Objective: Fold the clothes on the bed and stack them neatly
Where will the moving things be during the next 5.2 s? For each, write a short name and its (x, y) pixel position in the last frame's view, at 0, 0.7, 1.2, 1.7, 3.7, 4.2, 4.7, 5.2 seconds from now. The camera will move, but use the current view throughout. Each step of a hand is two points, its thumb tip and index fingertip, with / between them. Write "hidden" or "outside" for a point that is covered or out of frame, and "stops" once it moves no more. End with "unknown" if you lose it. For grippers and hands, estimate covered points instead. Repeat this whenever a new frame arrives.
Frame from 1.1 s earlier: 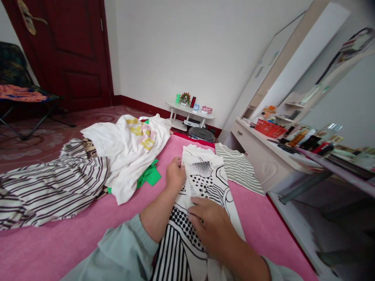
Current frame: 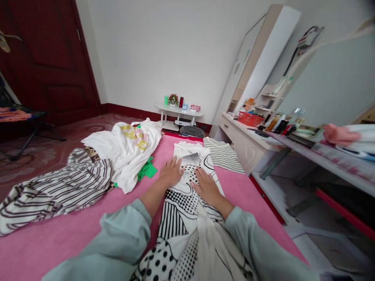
white garment with black cartoon, dot and stripe print: (190, 215) (188, 230) (195, 243) (203, 257) (198, 186) (195, 225) (191, 220) (185, 215)
left hand: (184, 169)/(181, 160) (161, 224)/(171, 203) outside/(169, 280) outside (180, 181)/(178, 177) (169, 262)/(176, 230) (163, 195)/(159, 191) (166, 180)/(170, 177)
right hand: (192, 184)/(195, 171) (231, 255)/(219, 227) (228, 259)/(221, 226) outside (222, 195)/(219, 187) (230, 278)/(215, 239) (191, 179)/(181, 169) (178, 164)/(180, 170)

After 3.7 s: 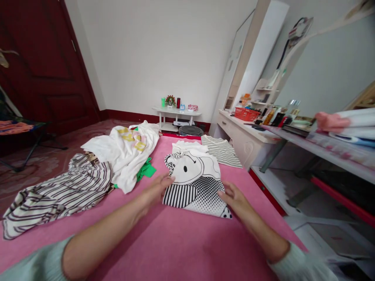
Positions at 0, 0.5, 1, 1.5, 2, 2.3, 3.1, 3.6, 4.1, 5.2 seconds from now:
white garment with black cartoon, dot and stripe print: (195, 181) (192, 216) (190, 213) (184, 209) (186, 204) (185, 205) (185, 207) (184, 211) (184, 213) (194, 220)
left hand: (177, 177)/(176, 174) (168, 251)/(175, 223) (162, 192)/(158, 188) (165, 177)/(168, 174) (188, 185)/(188, 169) (185, 187)/(186, 181) (192, 167)/(188, 158) (167, 166)/(163, 163) (167, 211)/(165, 191) (191, 184)/(191, 173)
right hand: (219, 188)/(216, 180) (226, 262)/(212, 229) (188, 175)/(179, 166) (174, 161)/(177, 167) (193, 150)/(194, 146) (186, 169)/(189, 149) (191, 150)/(190, 145) (187, 165)/(188, 157) (178, 172)/(175, 165) (209, 178)/(213, 183)

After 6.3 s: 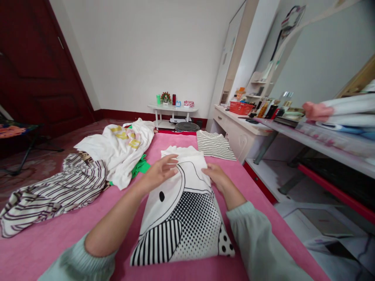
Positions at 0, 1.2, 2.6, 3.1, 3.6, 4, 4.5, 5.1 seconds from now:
left hand: (178, 170)/(178, 156) (162, 168)/(158, 171) (160, 166)/(157, 156) (166, 171)/(161, 161) (167, 177)/(163, 161) (157, 235)/(160, 195) (155, 214)/(156, 191) (169, 168)/(169, 164)

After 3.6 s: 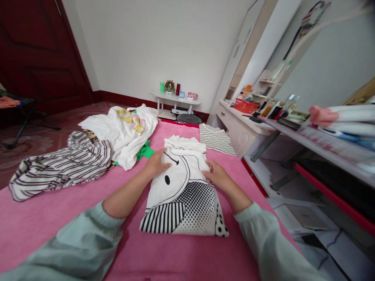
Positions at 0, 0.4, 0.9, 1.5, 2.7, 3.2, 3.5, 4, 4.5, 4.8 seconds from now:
white garment with black cartoon, dot and stripe print: (185, 187) (185, 189) (185, 188) (184, 188) (183, 189) (186, 172) (187, 177) (185, 170) (180, 172) (178, 170)
left hand: (170, 164)/(166, 149) (161, 212)/(164, 179) (161, 194)/(161, 175) (173, 155)/(173, 152) (170, 176)/(175, 175) (175, 133)/(172, 133) (169, 136)/(166, 133) (164, 167)/(161, 164) (167, 187)/(165, 175) (164, 184)/(166, 174)

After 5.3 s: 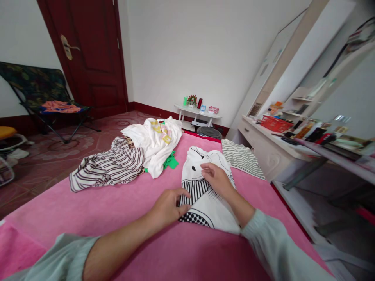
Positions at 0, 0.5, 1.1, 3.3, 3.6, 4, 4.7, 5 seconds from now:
white garment with black cartoon, dot and stripe print: (206, 190) (212, 191) (217, 203) (210, 201) stops
left hand: (189, 206)/(190, 199) (192, 208)/(190, 206) (227, 180)/(226, 172) (205, 158)/(205, 157) (206, 156)/(205, 154) (210, 154)/(208, 153) unknown
right hand: (204, 173)/(201, 167) (250, 237)/(244, 237) (242, 164)/(239, 165) (220, 172)/(218, 167) (222, 169)/(223, 162) (215, 166)/(215, 165) (232, 162)/(229, 164) (232, 164)/(235, 165)

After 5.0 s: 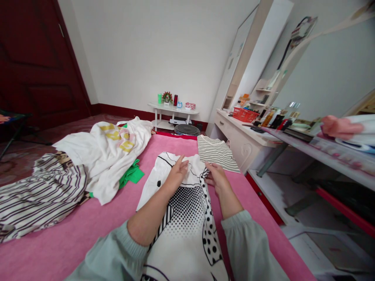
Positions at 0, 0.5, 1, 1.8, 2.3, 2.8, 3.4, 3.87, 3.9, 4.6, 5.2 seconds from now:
white garment with black cartoon, dot and stripe print: (183, 215) (184, 215) (185, 213) (183, 211) (184, 210) (179, 212) (175, 214) (179, 210) (179, 209) (178, 212) (177, 216)
left hand: (190, 167)/(185, 155) (194, 180)/(194, 162) (169, 163)/(170, 154) (163, 163)/(161, 155) (162, 164)/(161, 157) (166, 160)/(167, 151) (170, 160)/(170, 149) (180, 198)/(173, 179) (180, 198)/(174, 179) (175, 207)/(175, 187) outside/(172, 249)
right hand: (205, 163)/(209, 163) (210, 165)/(212, 160) (209, 167)/(210, 168) (205, 159)/(209, 155) (207, 162)/(207, 157) (186, 176)/(186, 178) (187, 173)/(187, 174) (194, 170)/(198, 161) (194, 170)/(198, 162) (223, 264)/(219, 269) (168, 194)/(170, 178)

